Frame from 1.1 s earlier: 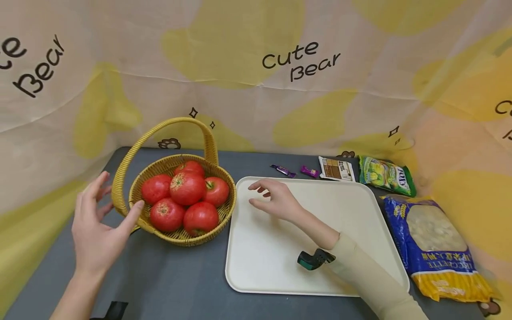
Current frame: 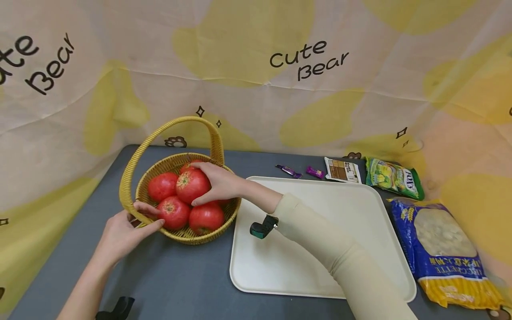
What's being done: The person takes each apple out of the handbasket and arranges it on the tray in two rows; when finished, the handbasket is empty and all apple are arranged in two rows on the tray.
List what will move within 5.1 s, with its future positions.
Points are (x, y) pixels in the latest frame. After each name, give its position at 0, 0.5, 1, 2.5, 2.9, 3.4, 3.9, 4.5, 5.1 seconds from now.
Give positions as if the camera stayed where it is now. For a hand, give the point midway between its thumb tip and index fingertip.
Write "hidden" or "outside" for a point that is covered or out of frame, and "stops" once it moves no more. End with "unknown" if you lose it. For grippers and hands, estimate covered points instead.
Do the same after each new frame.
red apple: (193, 186) (193, 186) (221, 179) (269, 191) stops
right hand: (188, 183) (186, 186) (214, 178) (262, 189) (258, 190) (260, 191) (247, 175) (212, 190) (211, 190)

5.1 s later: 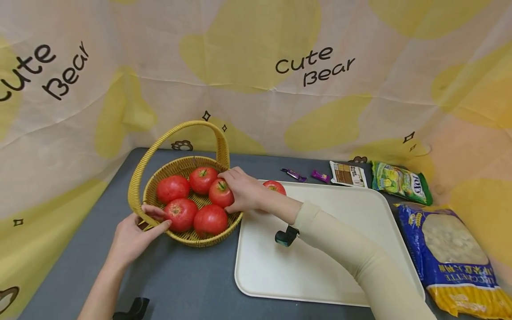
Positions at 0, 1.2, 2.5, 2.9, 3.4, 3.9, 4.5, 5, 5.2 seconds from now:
red apple: (222, 193) (304, 187) (315, 199) stops
red apple: (210, 221) (210, 221) (210, 221) (210, 221) (210, 221) (210, 221) (211, 219) (223, 205) (246, 201)
right hand: (217, 193) (298, 186) (310, 196) (309, 190) (265, 182) (207, 212) (204, 218) (218, 202) (242, 195)

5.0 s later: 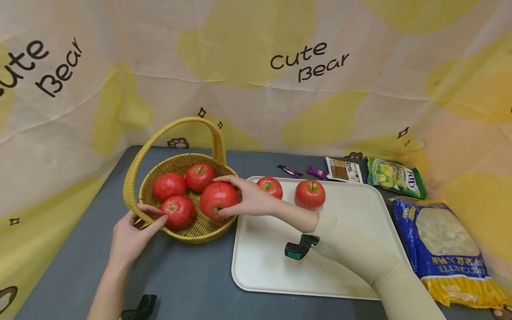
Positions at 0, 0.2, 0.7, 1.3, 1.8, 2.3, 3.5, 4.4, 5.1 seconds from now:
red apple: (218, 201) (241, 196) (305, 203) (349, 198) (352, 200) stops
red apple: (200, 177) (200, 177) (200, 177) (200, 177) (200, 177) (200, 177) (200, 177) (203, 190) (208, 203)
right hand: (214, 198) (238, 191) (305, 196) (350, 193) (356, 195) (359, 196) (231, 183) (195, 188) (199, 207)

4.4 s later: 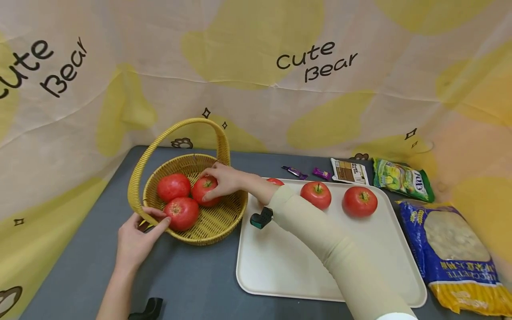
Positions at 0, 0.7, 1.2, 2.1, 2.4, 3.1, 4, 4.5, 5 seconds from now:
red apple: (206, 191) (211, 204) (230, 197) (272, 245) (270, 248) stops
right hand: (199, 189) (202, 208) (221, 196) (262, 246) (261, 249) (258, 236) (177, 205) (174, 218) (183, 216)

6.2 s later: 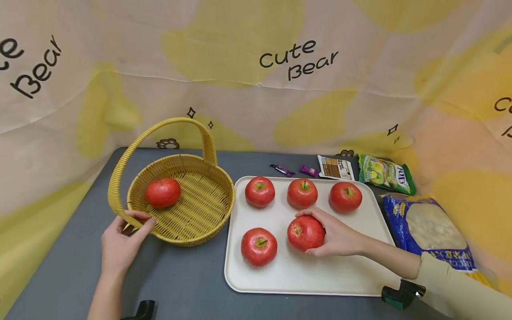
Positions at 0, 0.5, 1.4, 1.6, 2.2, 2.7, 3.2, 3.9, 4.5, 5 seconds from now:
red apple: (306, 234) (324, 245) (310, 247) (307, 246) (300, 249) (306, 250) stops
right hand: (298, 234) (314, 244) (299, 249) (297, 249) (293, 251) (298, 250) (297, 251) (266, 218) (180, 180) (154, 187)

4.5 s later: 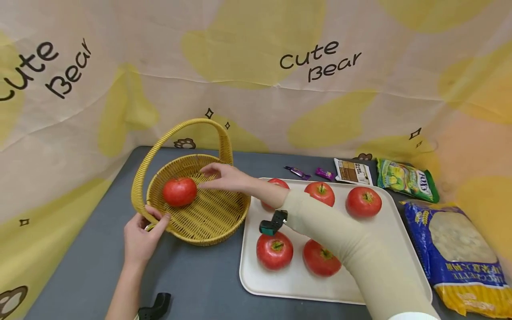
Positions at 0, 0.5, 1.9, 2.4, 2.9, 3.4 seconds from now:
red apple: (180, 191) (178, 191) (318, 215) (370, 247) (373, 253) (374, 255)
right hand: (198, 180) (172, 186) (311, 212) (361, 245) (363, 251) (362, 251)

